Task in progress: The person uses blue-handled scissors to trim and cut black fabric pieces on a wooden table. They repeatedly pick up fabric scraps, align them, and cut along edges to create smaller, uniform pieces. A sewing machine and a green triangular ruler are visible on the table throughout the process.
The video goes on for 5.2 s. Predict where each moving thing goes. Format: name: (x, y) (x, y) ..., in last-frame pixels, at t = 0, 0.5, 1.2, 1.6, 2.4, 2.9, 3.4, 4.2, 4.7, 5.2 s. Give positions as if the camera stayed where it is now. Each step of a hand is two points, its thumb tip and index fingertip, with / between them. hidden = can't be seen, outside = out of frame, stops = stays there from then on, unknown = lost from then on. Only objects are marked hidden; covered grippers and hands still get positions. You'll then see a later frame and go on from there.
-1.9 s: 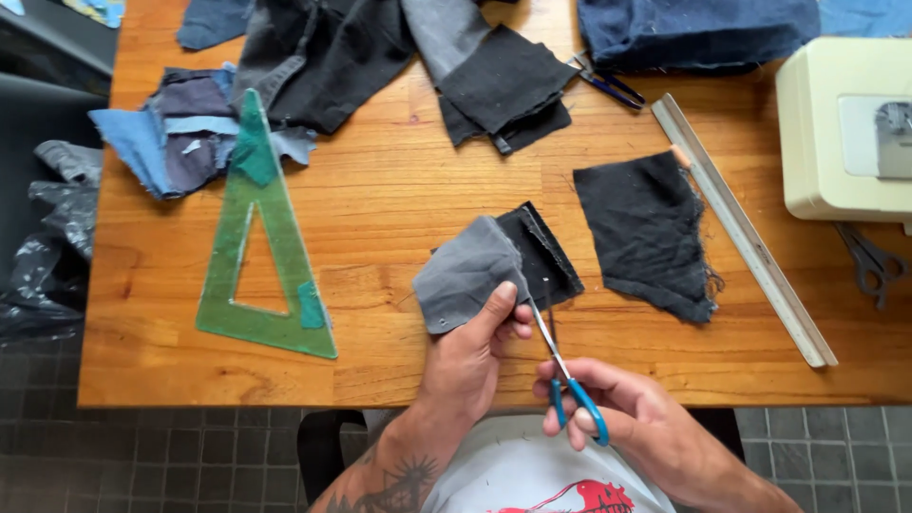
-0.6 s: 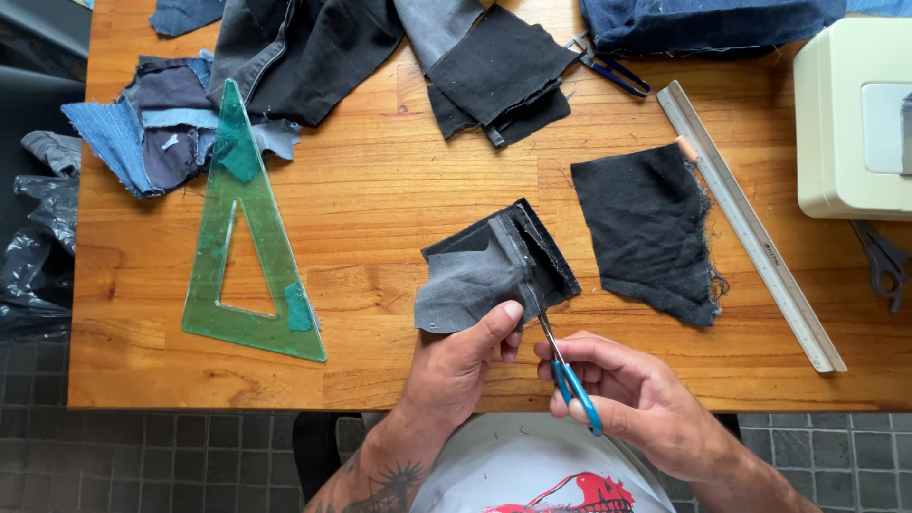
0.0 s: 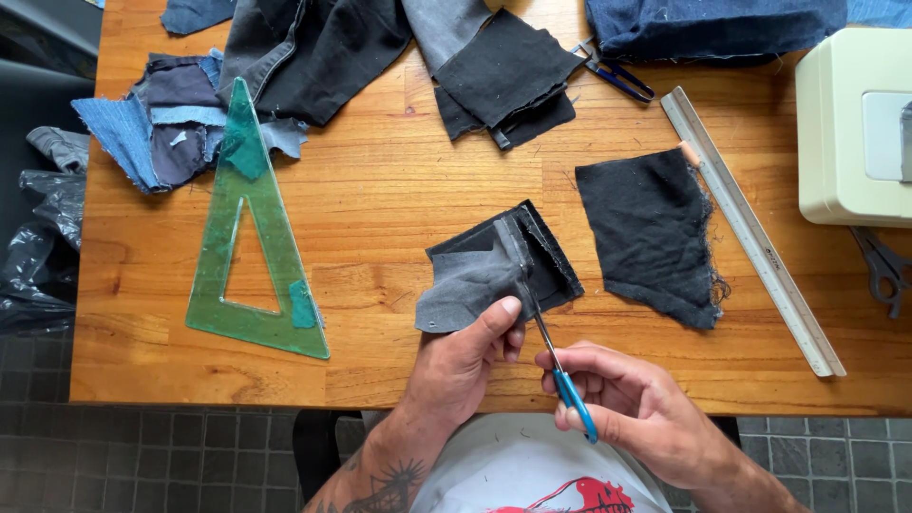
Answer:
blue-handled scissors: (554, 359) (558, 380) (561, 382) (552, 374) (565, 357) (575, 350) (587, 331) (603, 300) (602, 303) (607, 332)
gray denim piece: (473, 282) (477, 282) (474, 300) (479, 294) (490, 294) (502, 293) (517, 297) (523, 307) (514, 305) (563, 270)
left hand: (514, 302)/(510, 307) (519, 308)/(542, 304) (521, 337)/(564, 347) (527, 336)/(565, 347) (549, 336)/(572, 329) (547, 328)/(558, 325) (551, 336)/(554, 297) (551, 357)/(571, 297) (532, 353)/(544, 358) (533, 339)/(506, 301)
right hand: (567, 422)/(544, 364) (574, 437)/(540, 377) (593, 451)/(530, 376) (570, 448)/(531, 380) (580, 430)/(544, 363) (596, 420)/(555, 348) (604, 401)/(581, 331) (615, 367)/(592, 301) (607, 367)/(587, 306) (625, 409)/(597, 339)

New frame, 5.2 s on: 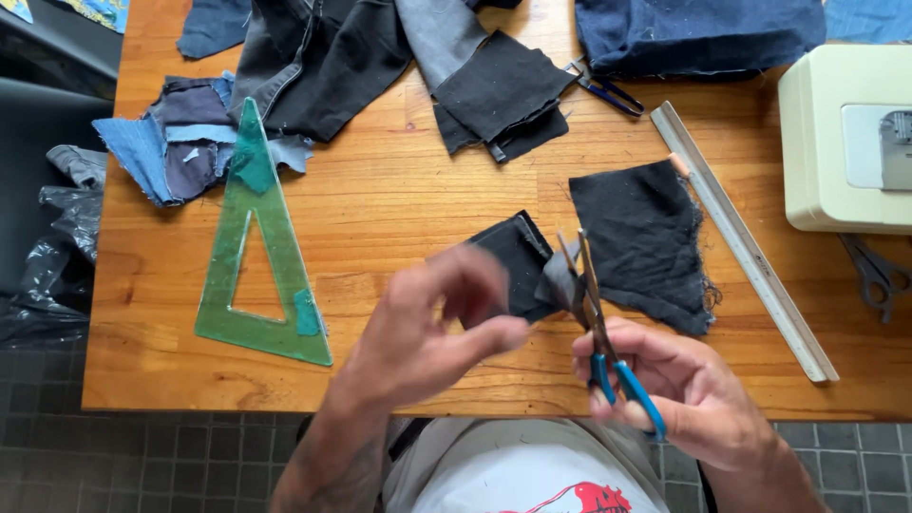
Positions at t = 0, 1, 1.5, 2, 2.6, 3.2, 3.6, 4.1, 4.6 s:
blue-handled scissors: (603, 342) (601, 343) (603, 342) (629, 320) (660, 284) (679, 293) (671, 295) (662, 299) (617, 270)
gray denim piece: (560, 282) (539, 348) (537, 353) (559, 326) (520, 203) (482, 81) stops
black fabric piece: (513, 259) (513, 259) (513, 259) (513, 259) (513, 259) (513, 259) (513, 259) (513, 259) (509, 297)
left hand: (529, 348)/(503, 311) (576, 302)/(577, 233) (581, 300)/(583, 242) (609, 293)/(602, 240) (593, 71)/(578, 25) (650, 293)/(669, 251) (410, 186)/(434, 158) outside (533, 258)/(540, 242)
right hand: (621, 417)/(593, 349) (641, 420)/(579, 347) (636, 420)/(591, 342) (621, 385)/(618, 316) (640, 339)/(653, 279) (662, 348)/(666, 281) (642, 339)/(657, 283) (627, 335)/(648, 293) (593, 313)/(604, 261)

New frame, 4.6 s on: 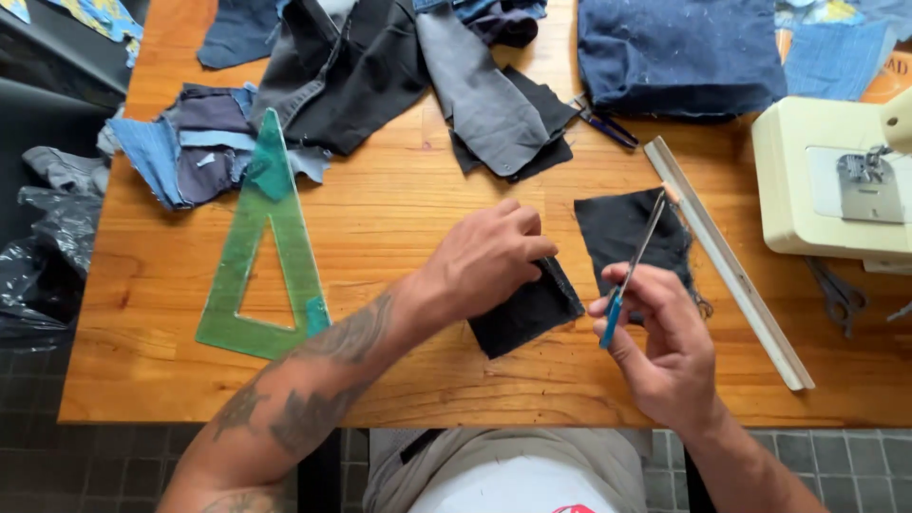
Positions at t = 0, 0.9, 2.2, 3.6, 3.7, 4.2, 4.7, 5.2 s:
blue-handled scissors: (624, 285) (546, 234) (564, 211) (520, 246) (522, 243) (524, 240) (529, 235) (534, 232)
black fabric piece: (524, 309) (472, 278) (488, 191) (452, 174) (456, 176) (459, 173) (463, 170) (472, 174)
left hand: (538, 276)/(545, 261) (516, 222)/(512, 197) (523, 202)/(524, 222) (498, 185)/(494, 169) (503, 188)/(499, 172) (505, 189)/(501, 171) (509, 180)/(504, 160) (517, 187)/(518, 168)
right hand: (602, 325)/(612, 276) (542, 286)/(526, 230) (564, 270)/(554, 198) (527, 294)/(507, 251) (527, 292)/(506, 247) (527, 288)/(509, 245) (531, 283)/(513, 243) (537, 279)/(520, 239)

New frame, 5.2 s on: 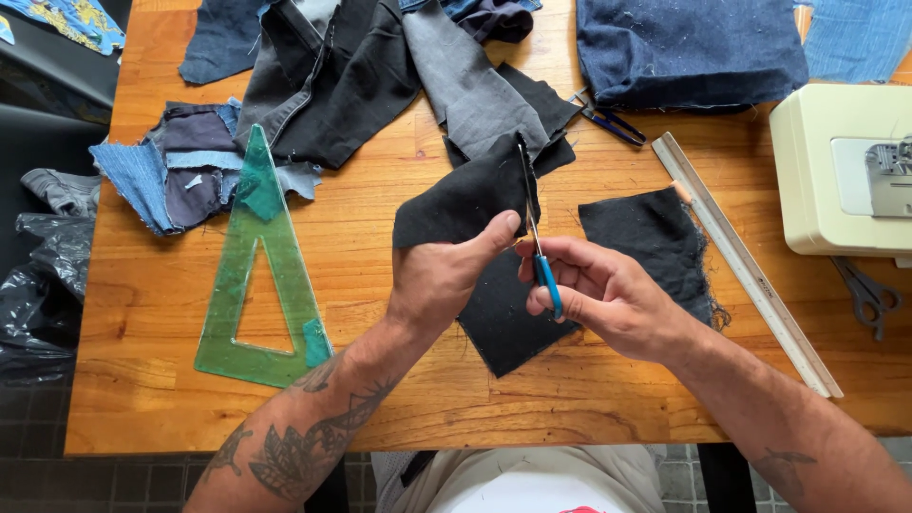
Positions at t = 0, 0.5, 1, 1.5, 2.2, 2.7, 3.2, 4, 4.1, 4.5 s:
blue-handled scissors: (537, 248) (536, 280) (534, 286) (531, 276) (529, 278) (530, 277) (530, 274) (526, 279) stops
black fabric piece: (466, 200) (507, 224) (492, 245) (469, 266) (469, 268) (470, 269) (470, 270) (471, 274) stops
left hand: (516, 206)/(516, 186) (442, 177)/(454, 118) (492, 221)/(488, 206) (498, 216)/(489, 218) (497, 218)/(485, 219) (498, 228)/(486, 228) (503, 225)/(494, 223) (506, 235)/(500, 233) (508, 239)/(501, 237) (509, 249)/(500, 246)
right hand: (543, 298)/(523, 255) (558, 337)/(524, 297) (559, 348)/(520, 310) (553, 335)/(518, 296) (546, 335)/(517, 298) (543, 331)/(516, 295) (547, 327)/(517, 292) (543, 331)/(513, 297) stops

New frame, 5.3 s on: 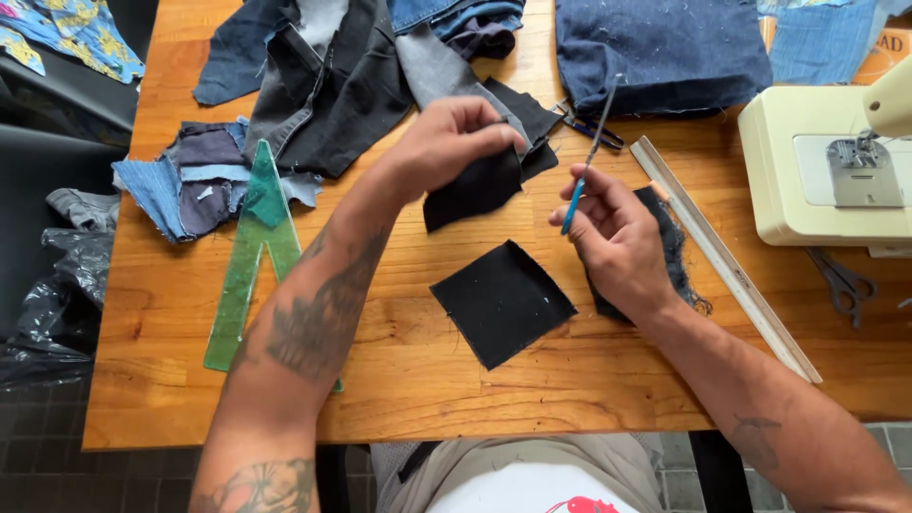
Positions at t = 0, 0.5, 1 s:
blue-handled scissors: (587, 164) (564, 187) (559, 200)
black fabric piece: (475, 190) (453, 159) (453, 159)
black fabric square: (502, 302) (512, 305) (491, 284)
left hand: (517, 137)/(509, 143) (527, 263)/(522, 250) (523, 230)/(523, 228)
right hand: (560, 214)/(570, 172) (542, 238)/(548, 192) (545, 263)/(539, 206)

